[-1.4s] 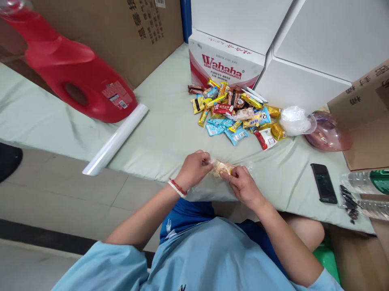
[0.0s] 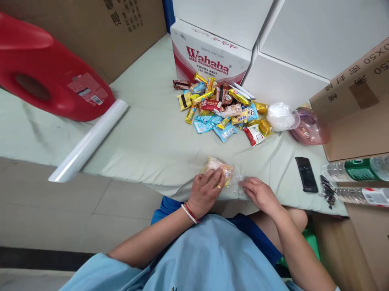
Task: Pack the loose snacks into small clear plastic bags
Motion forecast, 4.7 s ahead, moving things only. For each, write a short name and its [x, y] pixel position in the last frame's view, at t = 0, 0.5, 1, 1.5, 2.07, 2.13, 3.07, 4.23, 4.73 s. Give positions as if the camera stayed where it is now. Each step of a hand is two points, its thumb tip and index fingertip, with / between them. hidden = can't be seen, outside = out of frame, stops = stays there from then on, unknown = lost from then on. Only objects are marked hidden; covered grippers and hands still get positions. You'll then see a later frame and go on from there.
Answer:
yellow snack packet in clear plastic: [219, 170] [221, 170] [216, 165] [217, 167] [232, 169] [235, 170] hidden hidden [310, 126]
clear plastic sheet: hidden hidden hidden hidden hidden hidden hidden [311, 98] [219, 172]
left hand: [220, 184]/[227, 175] [219, 185]/[228, 176] [219, 184]/[228, 172] [215, 166]/[210, 161] [239, 197]/[250, 185] [238, 198]/[250, 183] [201, 165]/[201, 156] [196, 164]/[198, 166] [219, 166]/[219, 168]
right hand: [248, 185]/[241, 184] [241, 177]/[241, 178] [226, 164]/[225, 167] [226, 168]/[225, 171] [242, 172]/[239, 174] [244, 172]/[242, 174] unknown

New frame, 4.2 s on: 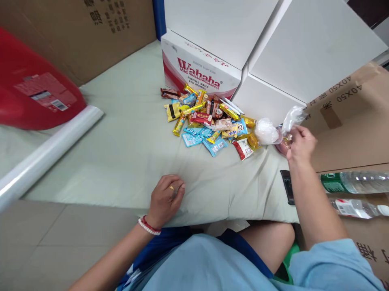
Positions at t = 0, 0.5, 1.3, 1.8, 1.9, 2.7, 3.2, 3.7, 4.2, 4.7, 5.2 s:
clear plastic sheet: [293, 120] [210, 192] [239, 180] [224, 185] [223, 183] [217, 191] [212, 187] [212, 179] [222, 177] [223, 179] [216, 194]
clear plastic sheet: hidden hidden [253, 163] [253, 163] [253, 163] [254, 130] [252, 127] stops
left hand: [184, 184]/[186, 186] [210, 187]/[208, 186] [199, 171]/[194, 159] [218, 189]/[213, 188] [213, 186]/[207, 185] [203, 192]/[203, 192] [201, 189]/[199, 188] [191, 185]/[186, 181] [214, 184]/[213, 186] [214, 178]/[209, 183] [217, 181]/[208, 185]
right hand: [290, 130]/[287, 126] [221, 189]/[218, 188] [247, 184]/[249, 183] [237, 192]/[236, 191] [250, 183]/[250, 180] [252, 135]/[255, 132] [250, 176]/[247, 176] [229, 185]/[229, 179] [232, 189]/[232, 179] [242, 183]/[238, 177] [226, 194]/[226, 192]

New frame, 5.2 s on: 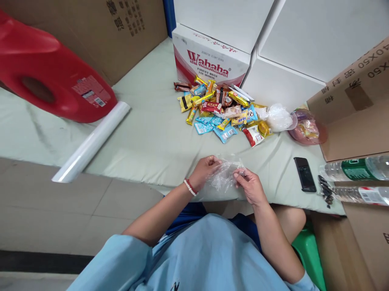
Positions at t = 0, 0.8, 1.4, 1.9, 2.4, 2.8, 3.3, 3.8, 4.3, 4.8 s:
clear plastic sheet: [226, 175] [232, 173] [234, 178] [222, 164] [214, 170] [222, 168] [224, 167] [220, 171] stops
white snack packet: [243, 93] [243, 93] [243, 93] [243, 93] [243, 93] [243, 93] [243, 93] [243, 93] [251, 97] [216, 172]
left hand: [226, 162]/[218, 167] [224, 184]/[223, 163] [212, 167]/[211, 169] [197, 146]/[194, 149] [189, 146]/[187, 150] [200, 167]/[208, 167] [204, 174]/[209, 159] [204, 173]/[208, 159] [205, 173]/[208, 158] [203, 174]/[204, 152]
right hand: [235, 174]/[235, 173] [250, 172]/[250, 172] [258, 172]/[257, 170] [262, 152]/[265, 151] [240, 182]/[233, 180] [248, 183]/[240, 183] [267, 192]/[258, 194] [245, 99]/[249, 89] [257, 104]/[253, 104] [225, 181]/[222, 174]

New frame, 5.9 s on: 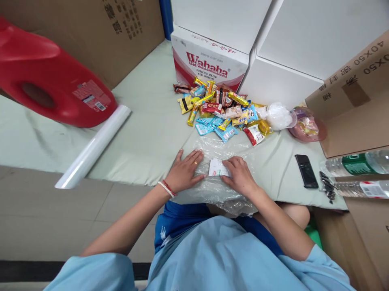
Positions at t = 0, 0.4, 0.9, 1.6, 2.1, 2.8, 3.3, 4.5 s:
clear plastic sheet: [223, 172] [223, 172] [223, 172] [223, 172] [227, 164] [224, 163] [223, 160] [239, 167]
white snack packet: [220, 168] [220, 167] [221, 167] [226, 167] [226, 167] [226, 167] [226, 167] [231, 165]
left hand: [205, 175]/[207, 154] [206, 175]/[206, 155] [202, 173]/[205, 155] [186, 198]/[202, 178] [199, 154]/[199, 160] [202, 154]/[199, 143] [210, 153]/[208, 138] [224, 169]/[228, 166]
right hand: [223, 176]/[221, 162] [222, 175]/[222, 162] [224, 175]/[223, 160] [246, 193]/[238, 190] [251, 161]/[250, 167] [224, 152]/[225, 140] [221, 146]/[219, 147] [227, 185]/[219, 182]

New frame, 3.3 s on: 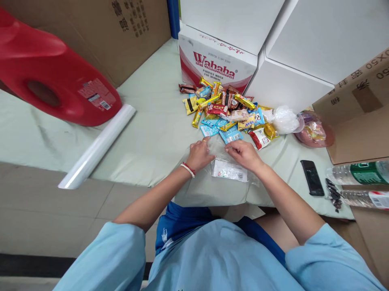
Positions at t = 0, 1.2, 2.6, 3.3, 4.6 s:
clear plastic sheet: [227, 163] [243, 171] [226, 167] [239, 172] [305, 118]
white snack packet: [230, 171] [236, 169] [224, 167] [239, 172] [305, 119]
left hand: [214, 156]/[212, 140] [228, 173]/[233, 170] [229, 183]/[230, 184] [241, 186]/[241, 189] [200, 171]/[203, 167]
right hand: [226, 150]/[224, 151] [231, 190]/[223, 187] [233, 168]/[232, 172] [250, 172]/[245, 179] [305, 124]/[306, 124]

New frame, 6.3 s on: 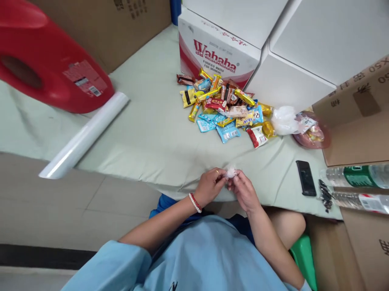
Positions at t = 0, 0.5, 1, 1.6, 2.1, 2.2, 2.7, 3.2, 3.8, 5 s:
clear plastic sheet: [230, 173] [232, 181] [223, 171] [227, 172] [231, 167] [231, 167] [229, 171] [214, 169] [209, 168] [215, 179]
left hand: [228, 179]/[229, 180] [219, 170]/[213, 173] [235, 184]/[228, 187] [219, 172]/[216, 175] [217, 171]/[214, 167] [223, 171]/[219, 166] [214, 160]/[209, 163] [181, 156]/[177, 153] [229, 179]/[225, 184] [186, 182]/[182, 167]
right hand: [232, 176]/[230, 177] [254, 181]/[254, 181] [232, 191]/[231, 193] [238, 180]/[238, 183] [243, 181]/[243, 185] [242, 181]/[242, 185] [245, 183]/[246, 187] [249, 184]/[248, 186] [242, 182]/[239, 183] [244, 187]/[248, 162]

